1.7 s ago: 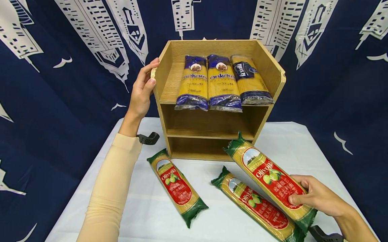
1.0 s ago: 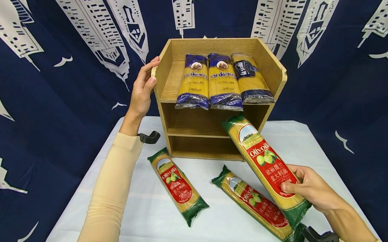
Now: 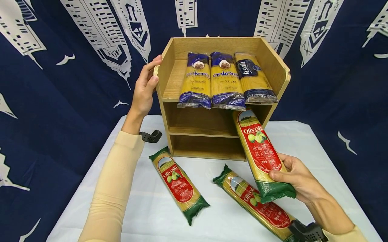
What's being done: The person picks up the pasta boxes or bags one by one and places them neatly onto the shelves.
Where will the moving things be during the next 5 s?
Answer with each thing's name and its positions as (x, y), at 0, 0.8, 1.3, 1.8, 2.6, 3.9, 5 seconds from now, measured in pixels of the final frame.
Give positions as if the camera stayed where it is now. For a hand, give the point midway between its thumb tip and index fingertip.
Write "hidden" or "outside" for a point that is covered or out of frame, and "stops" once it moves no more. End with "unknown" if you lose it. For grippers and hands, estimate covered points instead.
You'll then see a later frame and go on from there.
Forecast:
green and red Olivoila spaghetti bag: (259, 145) (247, 135) (245, 131) (246, 132) (245, 130) (244, 124) (243, 121)
right hand: (270, 166) (255, 153) (253, 150) (263, 156) (250, 152) (251, 155) (246, 154)

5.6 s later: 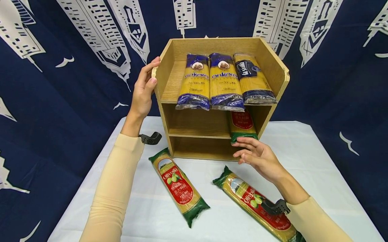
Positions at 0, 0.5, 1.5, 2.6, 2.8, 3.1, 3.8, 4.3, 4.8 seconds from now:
right hand: (243, 147) (246, 155) (259, 181) (265, 206) (266, 210) stops

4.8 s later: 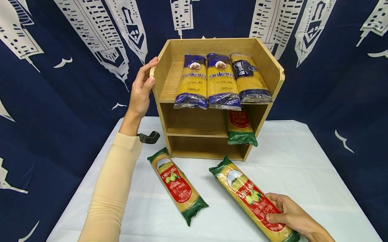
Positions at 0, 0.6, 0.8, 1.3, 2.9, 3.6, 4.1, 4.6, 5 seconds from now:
green and red Olivoila spaghetti bag: (255, 202) (249, 194) (246, 189) (240, 178) (215, 147) (214, 139) (213, 139) (211, 139) (212, 131)
right hand: (266, 209) (260, 203) (256, 198) (246, 185) (221, 157) (220, 149) (223, 159) (216, 165) (217, 155)

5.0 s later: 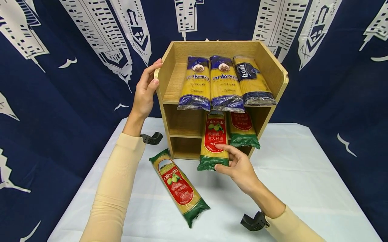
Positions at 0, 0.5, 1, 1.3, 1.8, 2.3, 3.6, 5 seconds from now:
green and red Olivoila spaghetti bag: (215, 133) (216, 127) (216, 128) (216, 128) (216, 126) (217, 121) stops
right hand: (220, 157) (221, 146) (224, 153) (222, 162) (211, 163) (213, 150) (209, 169) (190, 192)

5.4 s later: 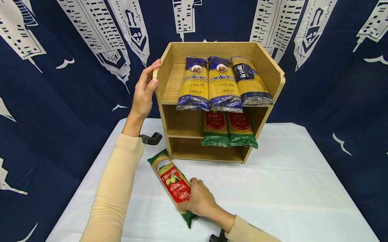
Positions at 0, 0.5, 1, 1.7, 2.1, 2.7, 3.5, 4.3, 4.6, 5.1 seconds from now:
green and red Olivoila spaghetti bag: (176, 186) (175, 185) (177, 186) (184, 193) (191, 193) (201, 184) (200, 165) (190, 145) (189, 137) (188, 136)
right hand: (188, 194) (189, 200) (190, 198) (199, 206) (205, 208) (215, 204) (207, 183) (193, 160) (192, 151) (196, 153)

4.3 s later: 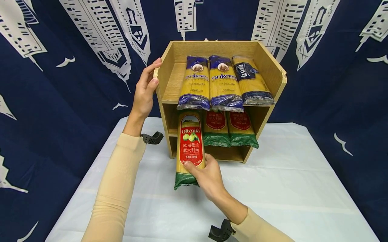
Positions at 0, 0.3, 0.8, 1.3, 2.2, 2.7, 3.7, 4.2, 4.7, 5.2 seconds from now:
green and red Olivoila spaghetti bag: (190, 145) (190, 136) (188, 135) (187, 135) (189, 126) (188, 126) (190, 124) (191, 119) stops
right hand: (194, 160) (192, 151) (197, 152) (189, 162) (191, 145) (193, 153) (183, 158) (185, 146) (185, 146) (187, 153)

